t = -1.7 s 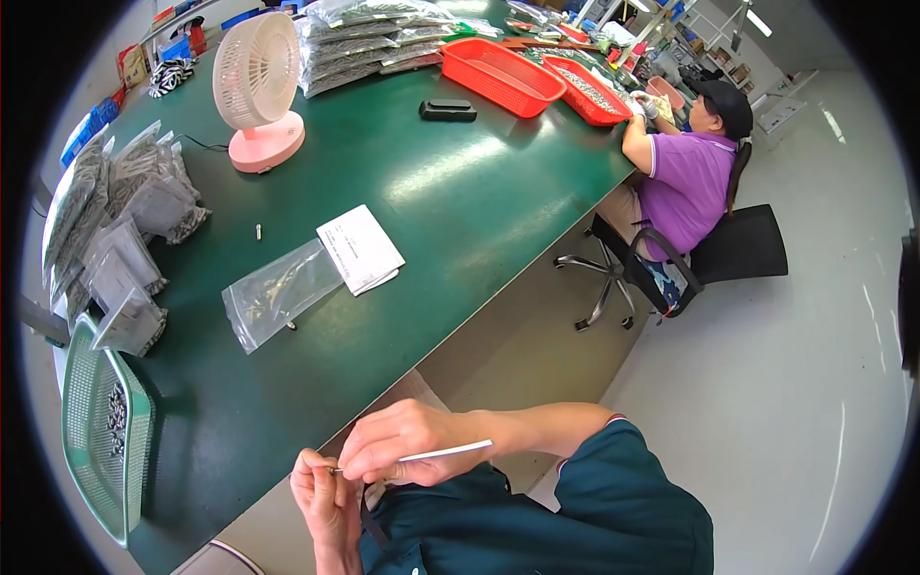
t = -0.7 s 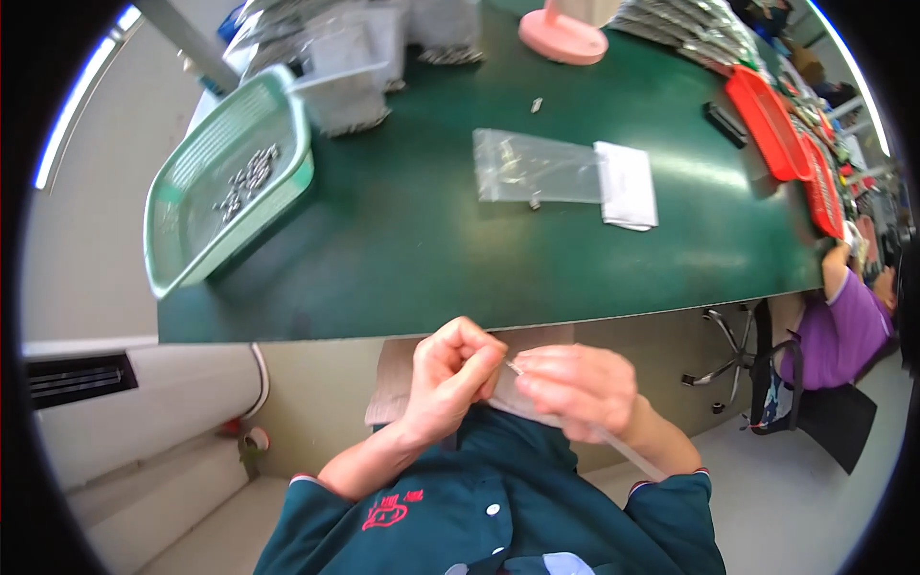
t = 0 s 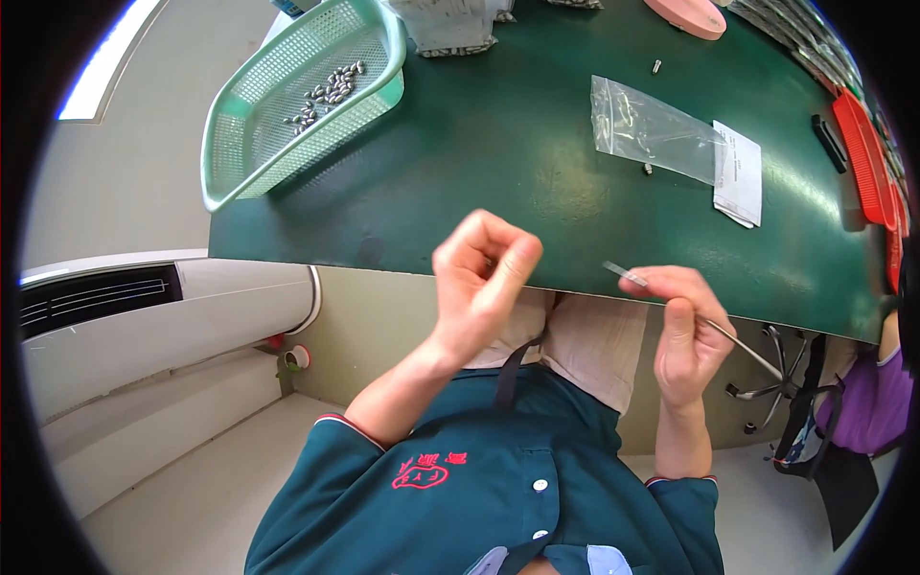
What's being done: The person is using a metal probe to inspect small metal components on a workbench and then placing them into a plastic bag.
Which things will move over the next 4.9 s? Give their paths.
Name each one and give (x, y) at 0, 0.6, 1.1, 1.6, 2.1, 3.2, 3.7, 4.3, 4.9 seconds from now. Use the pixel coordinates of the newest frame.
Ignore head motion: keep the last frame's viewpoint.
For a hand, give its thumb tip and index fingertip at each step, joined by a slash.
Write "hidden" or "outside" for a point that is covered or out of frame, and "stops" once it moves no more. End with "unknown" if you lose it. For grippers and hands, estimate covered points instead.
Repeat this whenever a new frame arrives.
thin metal probe: (700, 316) (665, 304) (678, 312) (692, 321) (635, 415) (659, 407) (674, 381) (671, 389) (644, 387)
left hand: (526, 238)/(523, 251) (473, 228)/(463, 233) (469, 260)/(461, 256) (541, 353)/(540, 353) (613, 373)/(609, 385) (469, 239)/(455, 221) (297, 100)/(281, 106) (345, 161)/(334, 143) (581, 297)/(639, 316)
right hand: (661, 293)/(641, 285) (637, 256)/(638, 243) unknown

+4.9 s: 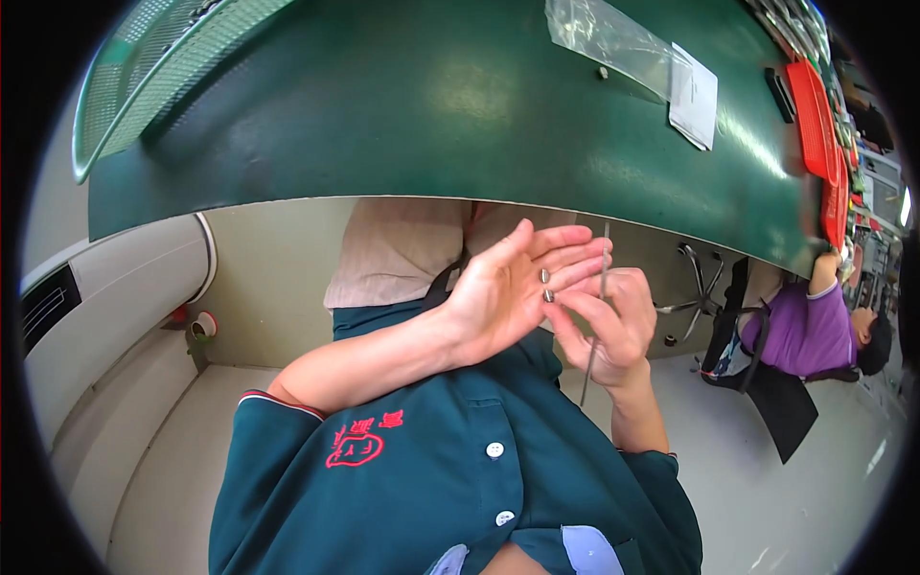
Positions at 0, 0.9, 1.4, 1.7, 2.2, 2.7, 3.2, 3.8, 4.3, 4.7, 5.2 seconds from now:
thin metal probe: (599, 313) (604, 322) (602, 328) (616, 334) (635, 355) (626, 361) (655, 334) (626, 215) (653, 217) (646, 210) (652, 207)
small metal component: (548, 295) (572, 307) (571, 310) (569, 313) (569, 313) (571, 301) (560, 275) (468, 174) (396, 103) (384, 126) (413, 215)
left hand: (521, 212)/(587, 234) (564, 293)/(563, 309) (562, 301)/(564, 313) (562, 303)/(565, 316) (563, 301)/(564, 316) (563, 299)/(564, 306) (547, 274)/(557, 270) (447, 176)/(460, 176) (386, 112)/(380, 117) (383, 132)/(384, 130) (405, 218)/(399, 205)
right hand: (550, 302)/(563, 294) (563, 308)/(580, 301) (566, 318)/(579, 304) (596, 308)/(595, 299) (583, 338)/(590, 323) (576, 333)/(584, 321) (618, 320)/(598, 303) (536, 193)/(524, 193) (610, 173)/(590, 167) (600, 169)/(585, 161) (616, 172)/(596, 161)

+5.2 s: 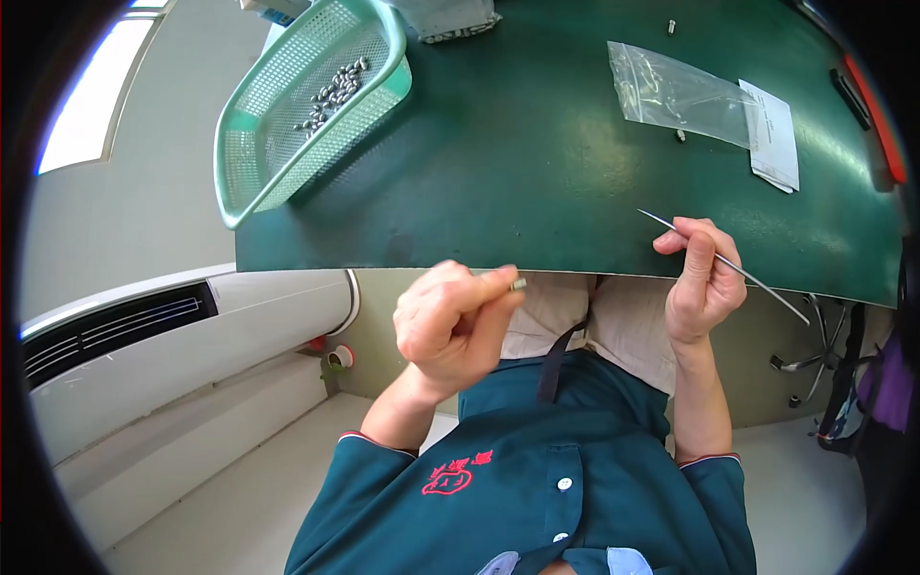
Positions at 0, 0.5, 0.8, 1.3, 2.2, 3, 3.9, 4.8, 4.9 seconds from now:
thin metal probe: (726, 262) (716, 330) (622, 341) (630, 335) (663, 338) (652, 376) (655, 269) (690, 257) (697, 250)
small metal component: (517, 283) (539, 294) (525, 282) (534, 279) (530, 293) (534, 289) (434, 213) (415, 186) (402, 216)
left hand: (513, 285)/(505, 276) (527, 296)/(531, 293) (508, 275)/(529, 284) (516, 275)/(532, 286) (517, 285)/(513, 289) (517, 281)/(526, 287) (415, 216)/(444, 213) (412, 197)/(404, 192) (402, 214)/(391, 211)
right hand: (691, 232)/(674, 224) (698, 337)/(669, 291) (571, 347)/(563, 309) (557, 319)/(563, 296) (568, 329)/(579, 314) (558, 337)/(563, 314) (597, 262)/(583, 254) (631, 235)/(622, 236) (643, 229)/(636, 226)

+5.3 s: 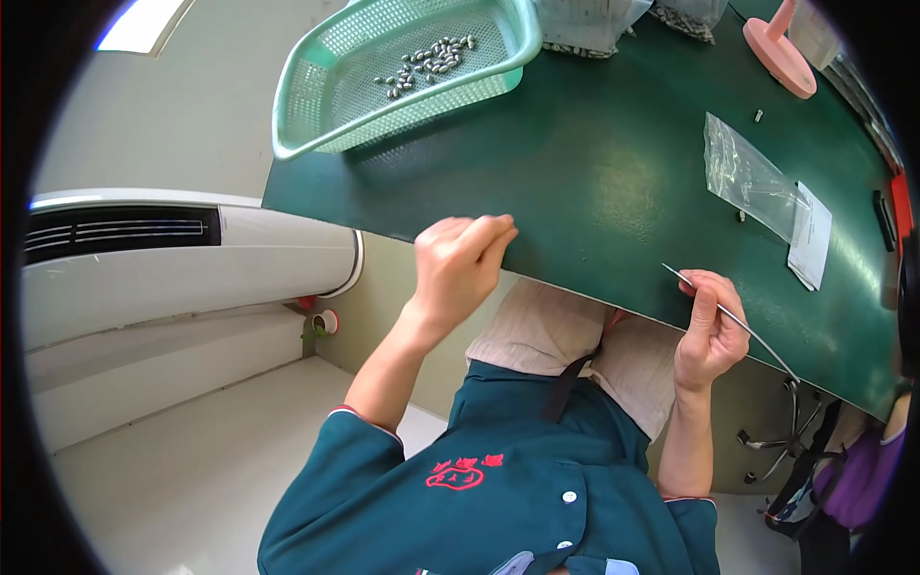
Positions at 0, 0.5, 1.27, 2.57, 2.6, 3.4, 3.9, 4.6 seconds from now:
thin metal probe: (735, 318) (733, 317) (746, 463) (730, 470) (734, 472) (727, 478) (682, 445) (690, 461)
small metal component: (488, 233) (481, 257) (672, 410) hidden hidden hidden hidden hidden
small metal component: hidden hidden hidden hidden hidden hidden (665, 408) (674, 429)
left hand: (502, 228)/(503, 222) (484, 249)/(483, 243) (667, 400)/(670, 415) (673, 411)/(670, 417) (662, 406)/(661, 406) (491, 190)/(529, 183) (663, 341)/(708, 371) (669, 418)/(670, 429)
right hand: (698, 285)/(692, 281) (694, 284)/(689, 281) (722, 431)/(719, 428) (709, 427)/(711, 430) (708, 428)/(709, 431) (725, 437)/(721, 429) (662, 419)/(676, 411) (666, 433)/(680, 429)

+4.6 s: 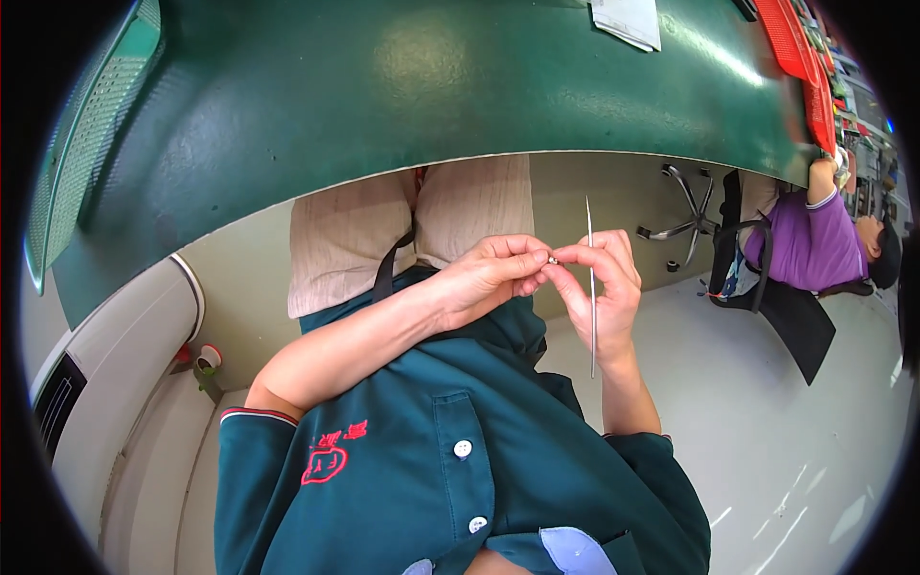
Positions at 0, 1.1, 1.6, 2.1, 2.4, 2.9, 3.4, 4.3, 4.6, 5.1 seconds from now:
thin metal probe: (592, 287) (637, 300) (632, 304) (660, 309) (651, 189) (626, 274) (605, 279) (653, 212) (653, 199) (581, 255)
small metal component: (552, 260) (547, 260) (557, 252) (523, 220) (456, 161) (440, 164) (410, 162) (372, 145) (367, 145) (324, 139)
left hand: (537, 250)/(547, 262) (537, 255)/(550, 262) (545, 252)/(554, 256) (505, 223)/(510, 218) (435, 167)/(450, 162) (414, 159)/(434, 167) (374, 164)/(396, 166) (343, 155)/(370, 157) (332, 157)/(357, 157) (306, 149)/(328, 144)
right hand: (545, 268)/(559, 257) (569, 276)/(570, 263) (558, 276)/(569, 260) (575, 276)/(570, 247) (522, 169)/(528, 170) (523, 236)/(516, 194) (500, 243)/(487, 200) (481, 195)/(460, 160) (445, 213)/(434, 156) (348, 218)/(367, 157)

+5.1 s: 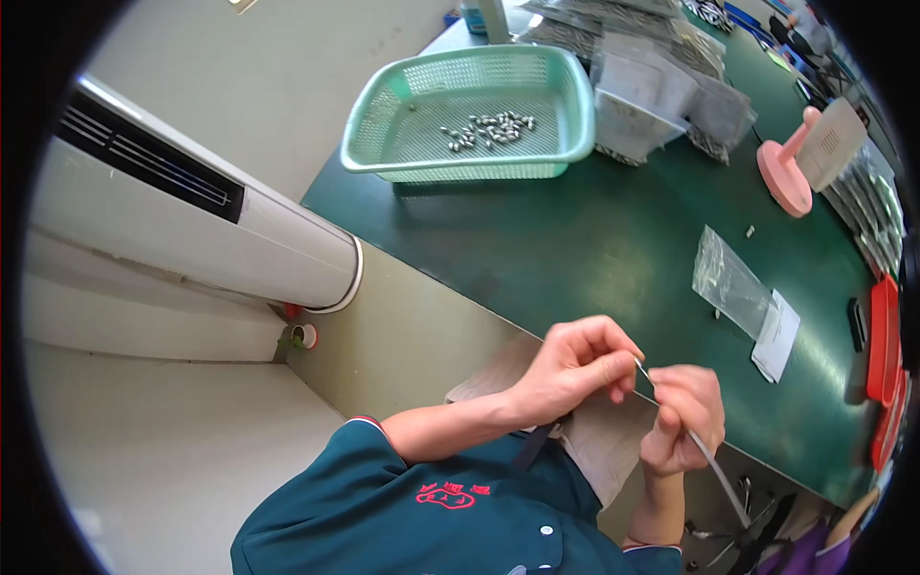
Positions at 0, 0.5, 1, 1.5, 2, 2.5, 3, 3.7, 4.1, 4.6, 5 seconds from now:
thin metal probe: (700, 444) (695, 403) (710, 395) (713, 408) (712, 408) (713, 403) (671, 509) (647, 535) (652, 531) (726, 489) (721, 355)
small metal component: (637, 361) (623, 348) (570, 282) (526, 256) (486, 235) (579, 366) (645, 477) (644, 509) (647, 506) (621, 434) hidden
left hand: (629, 359)/(635, 363) (613, 345)/(618, 354) (558, 280)/(561, 281) (509, 244)/(512, 244) (492, 241)/(492, 242) (494, 245)/(496, 245) (642, 469)/(645, 479) (644, 502)/(646, 512) (644, 500)/(647, 507) (605, 426)/(617, 417) (459, 125)/(463, 115)
right hand: (661, 404)/(665, 390) (659, 371)/(655, 369) (689, 372)/(674, 361) (691, 377)/(684, 371) (688, 375)/(681, 370) (689, 374)/(682, 369) (663, 497)/(668, 484) (636, 510)/(650, 506) (637, 507)/(651, 503) (715, 465)/(718, 454) (710, 335)/(717, 329)

